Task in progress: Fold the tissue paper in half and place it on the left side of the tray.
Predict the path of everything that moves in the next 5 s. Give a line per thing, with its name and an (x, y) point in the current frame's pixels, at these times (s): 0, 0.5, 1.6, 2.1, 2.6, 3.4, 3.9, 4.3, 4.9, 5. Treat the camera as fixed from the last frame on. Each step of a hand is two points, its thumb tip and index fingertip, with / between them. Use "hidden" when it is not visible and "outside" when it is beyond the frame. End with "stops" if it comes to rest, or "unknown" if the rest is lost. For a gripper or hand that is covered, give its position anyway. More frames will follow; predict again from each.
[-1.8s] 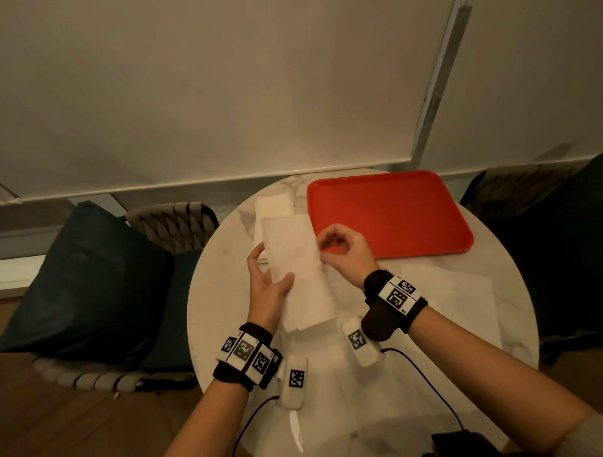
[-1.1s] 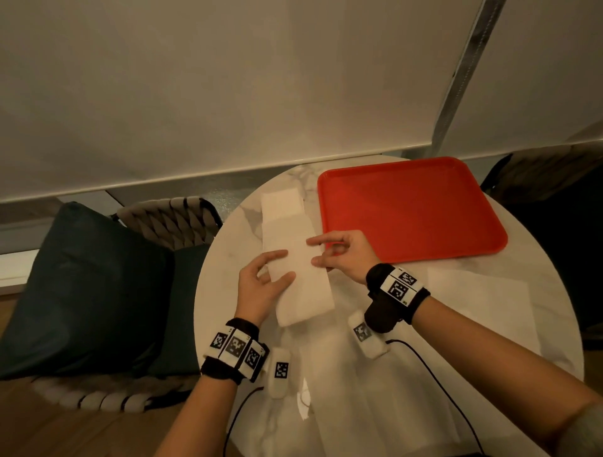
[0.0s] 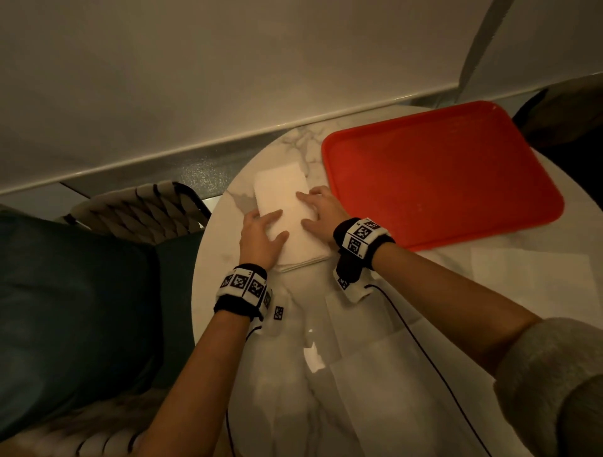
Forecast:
white tissue sheet: (415, 400) (415, 400) (423, 409) (409, 340) (386, 324) (289, 225) (289, 213) (290, 214) (286, 210) (286, 210)
left hand: (287, 231)/(278, 208) (325, 265)/(323, 247) (454, 435)/(440, 430) (415, 399)/(393, 369) (397, 356)/(397, 333) (277, 240)/(244, 201) (286, 230)/(275, 208) (283, 233)/(271, 208) (438, 373)/(433, 348) (460, 377)/(450, 345)
right hand: (304, 221)/(300, 192) (371, 231)/(365, 211) (479, 422)/(465, 372) (493, 347)/(488, 323) (414, 348)/(419, 321) (312, 233)/(302, 203) (308, 209)/(296, 189) (310, 215)/(306, 192) (488, 320)/(484, 289) (518, 349)/(516, 317)

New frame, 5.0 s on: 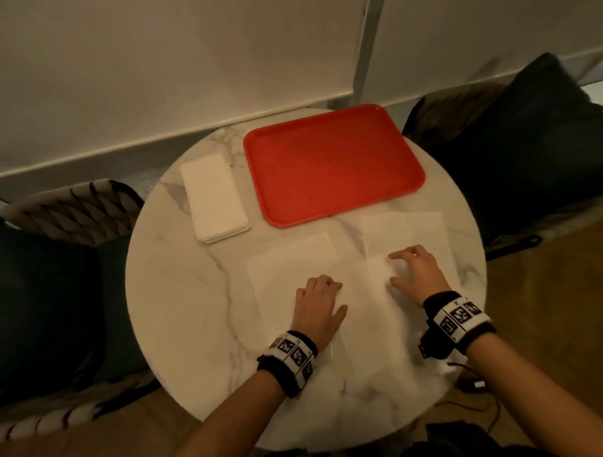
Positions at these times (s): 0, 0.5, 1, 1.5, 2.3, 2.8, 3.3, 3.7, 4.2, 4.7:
white tissue sheet: (379, 316) (383, 313) (388, 309) (338, 251) (241, 272) (232, 254) (205, 186) (213, 197) stops
left hand: (347, 303)/(342, 283) (363, 309)/(353, 253) (371, 289)/(365, 287) (308, 264)/(302, 263) (223, 229)/(226, 224) (219, 248)/(189, 220) (199, 200)/(188, 180) (205, 209)/(196, 193) (226, 245)/(219, 223) (289, 287)/(250, 263)
right hand: (391, 280)/(390, 258) (403, 301)/(412, 265) (404, 291)/(421, 249) (352, 236)/(357, 230) (229, 294)/(233, 239) (254, 241)/(241, 229) (223, 186)/(212, 164) (231, 197)/(221, 182) (290, 228)/(286, 222) (326, 278)/(346, 268)

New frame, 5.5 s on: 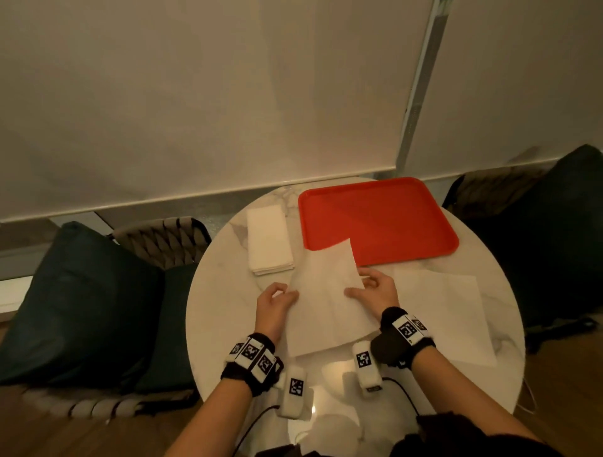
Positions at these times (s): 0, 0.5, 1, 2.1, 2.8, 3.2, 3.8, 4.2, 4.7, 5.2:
white tissue sheet: (327, 298) (299, 286) (283, 274) (269, 237) (267, 235) (267, 235) (267, 235) (267, 235) (267, 235) hidden
white tissue sheet: (443, 315) (443, 315) (443, 315) (443, 315) (435, 315) (417, 297) (342, 249) (320, 259) (296, 265) (275, 256)
left hand: (298, 295)/(293, 295) (285, 267)/(284, 265) (277, 275)/(259, 248) (260, 239)/(256, 228) (407, 317)/(403, 292) (399, 301)/(387, 290) (307, 247)/(305, 236) (289, 257)/(291, 250) (284, 260)/(277, 247) (261, 239)/(261, 237)
right hand: (344, 292)/(353, 275) (285, 301)/(286, 275) (302, 268)/(297, 257) (299, 239)/(295, 230) (451, 313)/(500, 308) (416, 292)/(421, 289) (358, 241)/(362, 236) (333, 244)/(339, 232) (303, 263)/(305, 241) (281, 244)/(280, 235)

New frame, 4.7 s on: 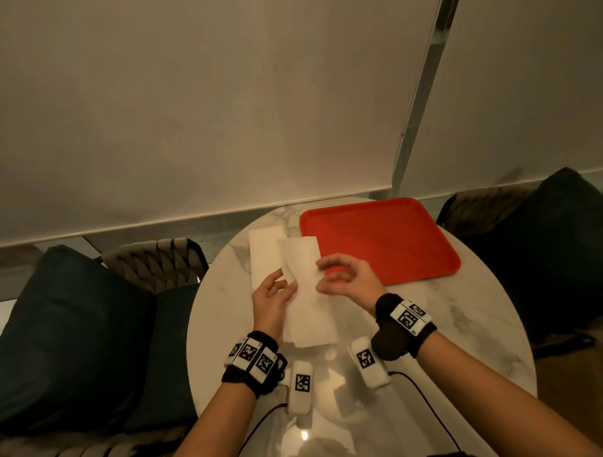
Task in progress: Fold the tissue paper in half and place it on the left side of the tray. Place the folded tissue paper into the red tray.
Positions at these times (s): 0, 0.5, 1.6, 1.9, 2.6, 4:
white tissue sheet: (306, 290) (281, 280) (274, 266) (274, 265) (287, 258) (328, 252)
stack of folded white tissues: (267, 257) (267, 257) (272, 262) (272, 261) (285, 254) (328, 248)
left hand: (296, 286)/(287, 272) (269, 263)/(267, 261) (267, 258)/(252, 258) (270, 261)/(256, 265) (280, 247)/(274, 252) (326, 263)/(317, 239)
right hand: (318, 290)/(319, 266) (289, 268)/(288, 259) (280, 257)/(296, 252) (265, 258)/(277, 260) (294, 250)/(296, 240) (337, 260)/(342, 236)

